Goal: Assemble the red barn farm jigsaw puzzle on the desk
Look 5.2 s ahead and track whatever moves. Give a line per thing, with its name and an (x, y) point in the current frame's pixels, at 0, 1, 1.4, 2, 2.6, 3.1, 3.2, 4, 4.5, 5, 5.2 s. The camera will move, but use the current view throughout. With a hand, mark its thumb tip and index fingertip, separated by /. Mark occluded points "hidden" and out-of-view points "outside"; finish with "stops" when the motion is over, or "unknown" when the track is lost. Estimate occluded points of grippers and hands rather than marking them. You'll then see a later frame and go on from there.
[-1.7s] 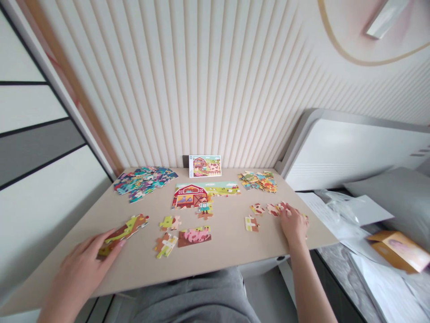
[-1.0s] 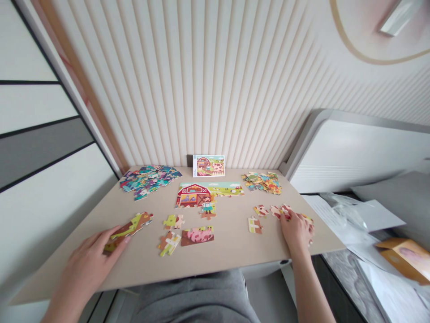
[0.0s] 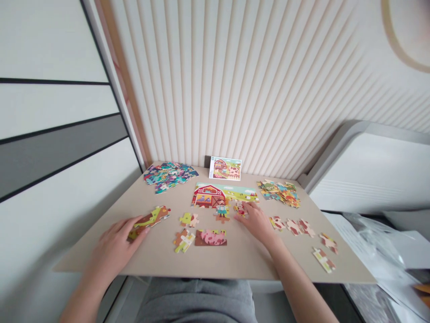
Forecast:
brown-spotted cow puzzle piece with green edge: (277, 223) (277, 223) (277, 223) (277, 223) (277, 222) (277, 222) (277, 221) (272, 220) (269, 215) (243, 206) (243, 206)
right hand: (238, 215)/(240, 204) (233, 209)/(233, 201) (233, 210)/(230, 204) (233, 210)/(230, 205) (270, 208)/(269, 204) (276, 226)/(277, 218) (276, 225)/(277, 217) (271, 222)/(272, 214) (273, 213)/(271, 219) (249, 202)/(249, 211) (249, 204)/(249, 212)

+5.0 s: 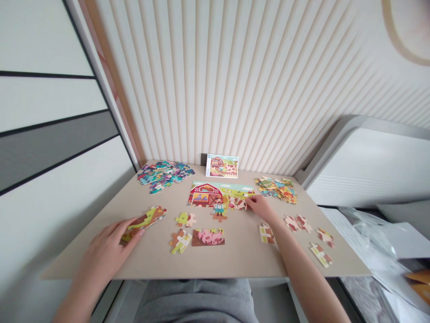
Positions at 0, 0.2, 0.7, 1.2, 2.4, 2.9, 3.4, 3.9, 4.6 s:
brown-spotted cow puzzle piece with green edge: (241, 204) (241, 204) (243, 206) (277, 216) stops
brown and green corner puzzle piece: (134, 229) (134, 228) (134, 228) (133, 228) (119, 218) (119, 218) (119, 218) (120, 219) (122, 217)
green and cream puzzle piece: hidden hidden hidden hidden (133, 231) (139, 239) (151, 239) stops
left hand: (140, 232)/(138, 219) (140, 232)/(137, 219) (140, 232)/(137, 219) (140, 231)/(137, 218) (131, 240)/(126, 224) (140, 248)/(135, 234) (154, 222)/(153, 211) (154, 225)/(155, 213) (155, 227)/(152, 214)
right hand: (247, 200)/(247, 209) (247, 201)/(247, 209) (249, 201)/(248, 208) (282, 213)/(282, 213) (280, 217)/(280, 216) (280, 217)/(279, 215) (281, 217)/(279, 215) (281, 221)/(279, 219) (279, 245)/(274, 239)

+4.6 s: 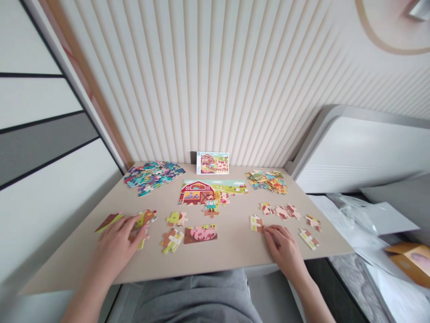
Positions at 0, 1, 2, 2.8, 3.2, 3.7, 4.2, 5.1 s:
white fence puzzle piece: (308, 239) (301, 235) (234, 213) (238, 215) (237, 214) (236, 212) (236, 209) (242, 214)
right hand: (270, 234)/(265, 229) (296, 235)/(301, 225) (248, 223)/(245, 210) (243, 213)/(240, 214) (242, 218)/(235, 213) (238, 221)/(237, 209) (241, 218)/(236, 209) (250, 220)/(239, 210)

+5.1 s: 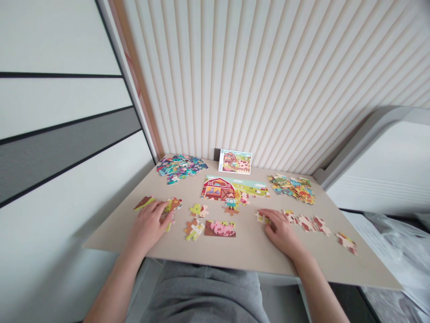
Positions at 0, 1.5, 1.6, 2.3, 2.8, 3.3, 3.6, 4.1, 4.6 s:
brown and green fence puzzle piece: (194, 230) (196, 227) (196, 227) (188, 218) (187, 217) (187, 217) (187, 217) hidden hidden
green and cream puzzle piece: (169, 225) (169, 225) (169, 225) (169, 225) (166, 224) (163, 222) (160, 222) (155, 222) (155, 222)
left hand: (172, 213)/(171, 204) (190, 238)/(195, 239) (191, 244)/(193, 247) (186, 236)/(192, 235) (166, 231)/(166, 216) (167, 226)/(165, 212) (183, 221)/(187, 206) (193, 219)/(200, 207) (191, 219)/(196, 208)
right hand: (270, 225)/(259, 213) (224, 241)/(216, 230) (224, 241)/(216, 231) (222, 247)/(213, 232) (222, 248)/(213, 233) (221, 251)/(211, 234) (221, 251)/(213, 236) (225, 246)/(218, 237) (284, 216)/(285, 208)

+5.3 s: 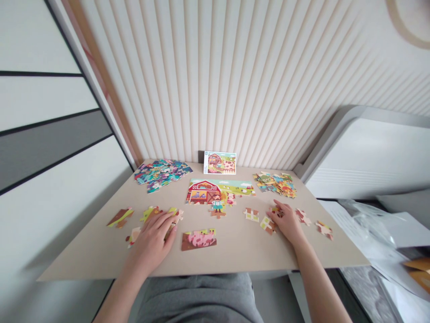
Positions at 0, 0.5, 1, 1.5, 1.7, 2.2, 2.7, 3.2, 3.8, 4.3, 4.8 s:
brown-spotted cow puzzle piece with green edge: (277, 212) (278, 213) (278, 213) (274, 208) (266, 202) (251, 201) stops
right hand: (270, 212)/(274, 201) (270, 211)/(273, 210) (279, 205)/(280, 203) (279, 202)/(278, 198) (269, 195)/(267, 193) (257, 206)/(254, 200) (256, 205)/(252, 197) (257, 205)/(250, 200) (268, 202)/(263, 201) (267, 202)/(262, 201) (267, 218)/(260, 214)

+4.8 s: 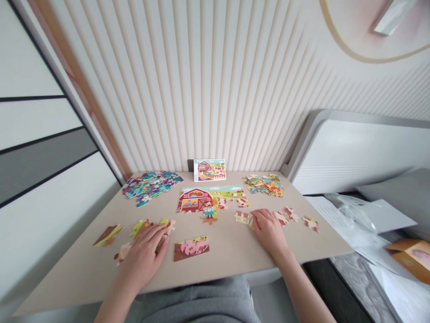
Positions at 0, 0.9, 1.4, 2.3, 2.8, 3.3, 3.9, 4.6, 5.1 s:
brown-spotted cow puzzle piece with green edge: (242, 203) (242, 203) (242, 203) (242, 203) (242, 203) (232, 203) hidden hidden hidden
pink and brown cow puzzle piece: (282, 218) (270, 215) stops
pink and brown cow puzzle piece: (291, 214) (291, 214) (291, 214) (289, 212) (286, 207) (240, 204) (229, 204) stops
right hand: (256, 218)/(250, 215) (273, 218)/(271, 214) (274, 218)/(272, 214) (285, 216)/(287, 210) (283, 209)/(285, 204) (237, 206)/(232, 196) (235, 208)/(228, 205) (233, 209)/(227, 206) (235, 208)/(230, 202)

